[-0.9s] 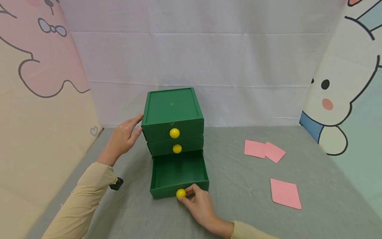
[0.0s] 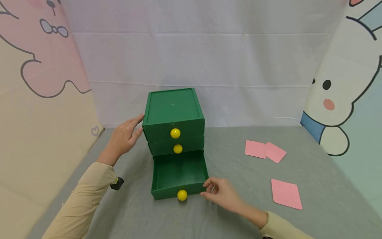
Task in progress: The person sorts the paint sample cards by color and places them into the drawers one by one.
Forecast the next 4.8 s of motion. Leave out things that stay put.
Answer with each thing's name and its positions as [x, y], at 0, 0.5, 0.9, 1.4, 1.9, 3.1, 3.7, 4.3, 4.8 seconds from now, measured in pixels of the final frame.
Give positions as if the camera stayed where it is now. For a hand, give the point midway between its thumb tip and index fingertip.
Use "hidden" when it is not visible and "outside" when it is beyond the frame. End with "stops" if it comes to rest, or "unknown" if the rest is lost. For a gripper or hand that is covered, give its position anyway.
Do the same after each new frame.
pink paint sample card: [286, 194] [286, 194] [286, 194] [286, 195] [286, 198] [227, 169] [198, 168] [190, 171] [191, 174]
right hand: [201, 191] [256, 179] [281, 188] [286, 192] [290, 188] [232, 159] [203, 157] [196, 160] [196, 163]

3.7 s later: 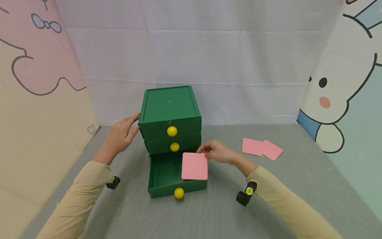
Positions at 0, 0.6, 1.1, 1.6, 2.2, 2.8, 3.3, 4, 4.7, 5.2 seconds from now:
pink paint sample card: [195, 166] [187, 169] [188, 172] [186, 177] stops
pink paint sample card: [272, 150] [272, 150] [272, 150] [272, 150] [272, 150] [272, 150] [271, 149] [272, 150] [284, 149] [258, 145]
right hand: [200, 155] [193, 159] [193, 161] [197, 157] [240, 145] [273, 152] [274, 155] [277, 150] [294, 146] [267, 140]

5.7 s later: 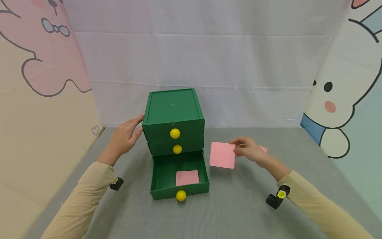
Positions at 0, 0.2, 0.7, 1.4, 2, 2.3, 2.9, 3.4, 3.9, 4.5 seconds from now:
pink paint sample card: [223, 155] [209, 158] [183, 170] [175, 176] stops
pink paint sample card: [263, 150] [263, 150] [263, 150] [263, 150] [263, 150] [263, 150] [263, 150] [263, 150] [256, 153] [257, 155]
right hand: [231, 147] [217, 149] [190, 160] [182, 168] [183, 163] [194, 157] [248, 143] [261, 147] [259, 151] [264, 150]

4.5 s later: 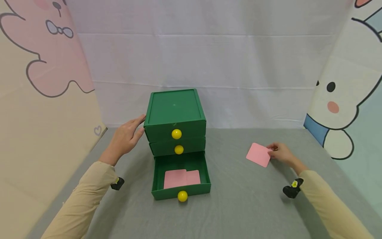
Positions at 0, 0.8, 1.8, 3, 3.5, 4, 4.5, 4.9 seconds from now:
pink paint sample card: [259, 155] [237, 153] [187, 169] [169, 179] stops
right hand: [266, 151] [245, 144] [193, 159] [176, 170] [177, 166] [182, 178] [185, 206] [184, 198]

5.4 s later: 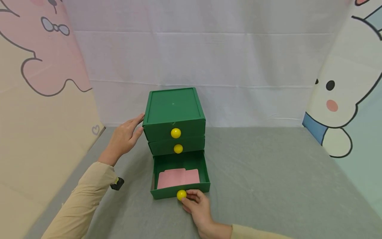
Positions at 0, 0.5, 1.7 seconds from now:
green drawer with yellow knob: [180, 191] [180, 185] [179, 160]
right hand: [182, 195] [181, 188] [180, 163]

